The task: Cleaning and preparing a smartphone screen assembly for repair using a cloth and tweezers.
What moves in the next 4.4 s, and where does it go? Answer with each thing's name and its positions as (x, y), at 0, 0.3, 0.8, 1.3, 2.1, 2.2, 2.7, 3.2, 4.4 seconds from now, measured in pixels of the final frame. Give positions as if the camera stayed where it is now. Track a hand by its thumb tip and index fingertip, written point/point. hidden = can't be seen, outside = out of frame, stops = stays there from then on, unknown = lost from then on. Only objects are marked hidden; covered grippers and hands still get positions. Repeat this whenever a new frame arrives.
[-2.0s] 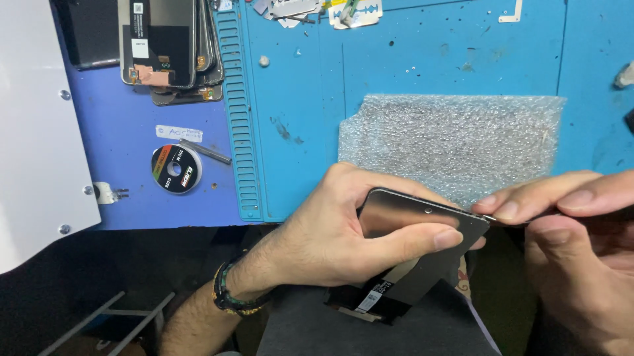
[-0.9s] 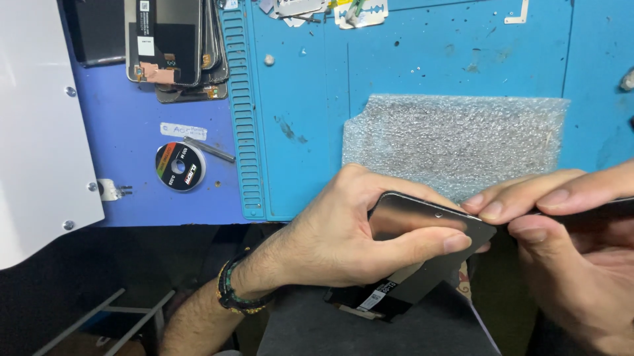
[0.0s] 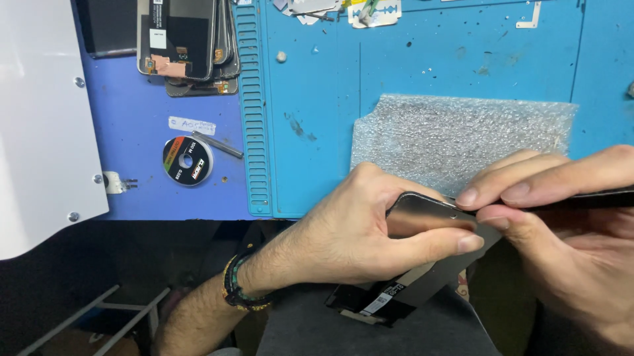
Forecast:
smartphone screen assembly: (416, 260) (413, 260) (411, 262) (411, 261) (405, 269) (405, 268) (401, 275) (397, 276) (413, 267)
black curved tweezers: (565, 203) (580, 191) (558, 199) (557, 198) (546, 171) (547, 195) (519, 191) (511, 185) outside
left hand: (474, 242)/(408, 249) (472, 244)/(425, 256) (470, 246)/(411, 252) (472, 247)/(413, 254) (468, 249)/(396, 248) (468, 250)/(393, 244) (471, 259)/(401, 255) (466, 259)/(395, 250) (456, 226)/(396, 231)
right hand: (488, 210)/(522, 198) (540, 201)/(563, 182) (499, 202)/(529, 196) (502, 202)/(529, 192) (505, 178)/(471, 164) (472, 200)/(456, 189) (453, 204)/(452, 204) (451, 199)/(458, 205) (604, 247)/(566, 201)

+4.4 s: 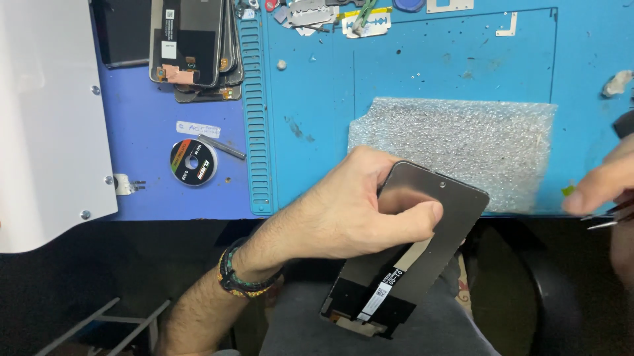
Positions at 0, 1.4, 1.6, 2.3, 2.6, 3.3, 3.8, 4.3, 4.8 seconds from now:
smartphone screen assembly: (406, 249) (396, 246) (398, 248) (399, 254) (397, 250) (398, 253) (395, 255) (385, 291) (376, 289)
black curved tweezers: (622, 210) (537, 185) (532, 179) (523, 187) (532, 184) (523, 189) (526, 144) (467, 183) (450, 182)
left hand: (445, 210)/(390, 215) (451, 228)/(381, 225) (451, 229)/(385, 229) (451, 232)/(396, 232) (451, 234)/(380, 225) (450, 239)/(406, 239) (447, 243)/(386, 232) (460, 276)/(432, 255) (457, 282)/(437, 235)
right hand: (594, 241)/(556, 198) (480, 185)/(496, 188) (466, 183)/(497, 177) (454, 189)/(488, 179) (477, 188)/(498, 187) (459, 189)/(496, 186) (493, 149)/(456, 157) (434, 213)/(419, 208) (438, 204)/(430, 209)

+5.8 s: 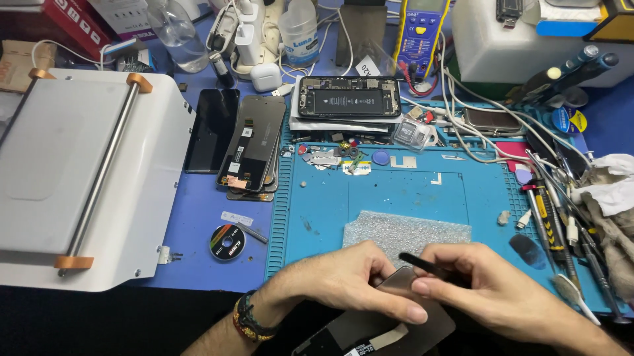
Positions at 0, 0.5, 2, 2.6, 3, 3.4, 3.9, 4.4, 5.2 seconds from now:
smartphone screen assembly: (372, 328) (412, 258) (368, 241) (369, 248) (366, 248) (361, 254) (359, 254) (359, 251) (355, 228)
black curved tweezers: (441, 272) (530, 262) (479, 281) (482, 297) (500, 275) (487, 263) (471, 257) (470, 262) (501, 265)
left hand: (418, 315)/(371, 302) (407, 324)/(409, 270) (389, 232)/(386, 218) (395, 240)/(393, 227) (394, 241)/(396, 227) (395, 248)/(399, 234) (394, 251)/(402, 241) (398, 253)/(409, 241) (386, 244)/(370, 215)
right hand: (414, 284)/(428, 296) (494, 266)/(500, 271) (441, 249)/(447, 261) (465, 305)/(459, 267) (482, 275)/(488, 262) (443, 257)/(434, 255) (438, 261)/(435, 266) (443, 258)/(442, 268) (517, 244)/(497, 248)

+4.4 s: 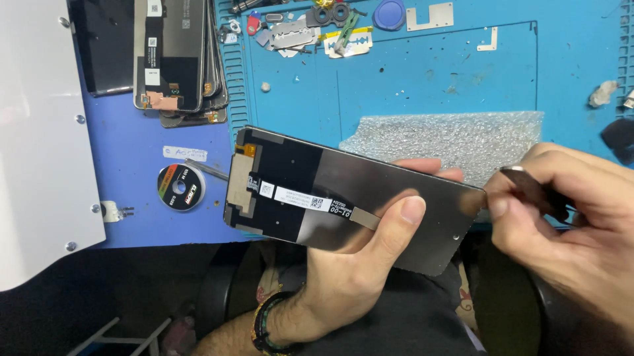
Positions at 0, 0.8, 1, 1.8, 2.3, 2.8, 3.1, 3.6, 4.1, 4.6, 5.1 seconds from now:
smartphone screen assembly: (352, 202) (340, 169) (331, 170) (336, 173) (338, 167) (338, 168) (351, 176) (336, 183) (354, 201) (355, 199) (349, 197)
black curved tweezers: (543, 196) (614, 207) (628, 169) (581, 201) (579, 210) (580, 214) (571, 217) (567, 225) (552, 229) (554, 227) (555, 258)
left hand: (418, 206)/(437, 174) (396, 193)/(367, 140) (383, 184)/(391, 152) (400, 191)/(416, 192) (399, 182)/(404, 169) (399, 186)/(392, 184) (414, 198)/(402, 201) (398, 201)/(386, 204) (413, 226)/(414, 233) (416, 226)/(416, 230) (409, 221)/(398, 221)
right hand: (493, 188)/(491, 205) outside/(607, 172) (620, 186)/outside (522, 191)/(559, 181) (533, 208)/(562, 196) (526, 217)/(556, 205) (516, 212)/(531, 210) (509, 218)/(520, 216) (491, 228)/(520, 221) (496, 227)/(525, 223) (495, 237)/(519, 251)

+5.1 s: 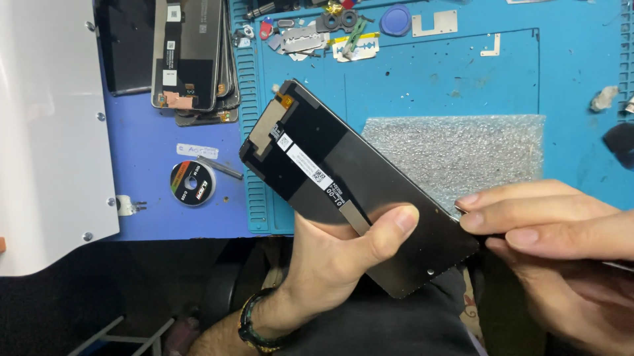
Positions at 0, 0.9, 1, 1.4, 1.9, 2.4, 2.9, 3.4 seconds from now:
smartphone screen assembly: (355, 191) (351, 186) (363, 190) (363, 191) (379, 199) (394, 209) (396, 214) (384, 224)
left hand: (412, 215)/(402, 215) (408, 209)/(397, 204) (416, 214)/(407, 206) (417, 221)/(407, 204) (433, 236)/(424, 218) (447, 247)/(444, 228) (448, 250)/(452, 217) (406, 223)/(420, 216)
right hand: (496, 233)/(519, 246) (524, 294)/(502, 255) (518, 288)/(496, 251) (508, 288)/(482, 252) (504, 292)/(482, 246) (514, 295)/(485, 240) (504, 286)/(477, 234) (501, 304)/(457, 258)

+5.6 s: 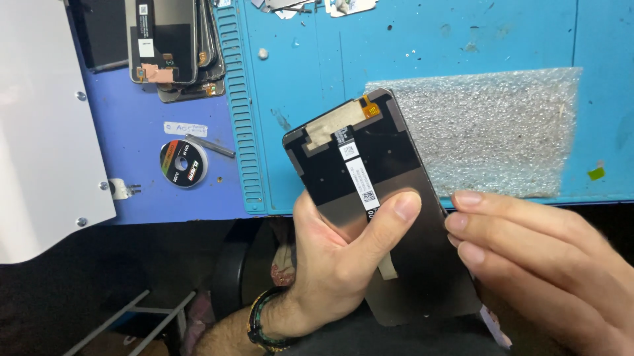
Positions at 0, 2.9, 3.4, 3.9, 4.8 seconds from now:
smartphone screen assembly: (381, 208) (393, 243) (404, 257) (401, 263) (406, 238)
black curved tweezers: hidden hidden hidden (580, 275) (601, 203)
left hand: (408, 197)/(406, 168) (425, 215)/(426, 192) (437, 227)/(435, 184) (438, 236)/(434, 206) (418, 203)/(457, 180)

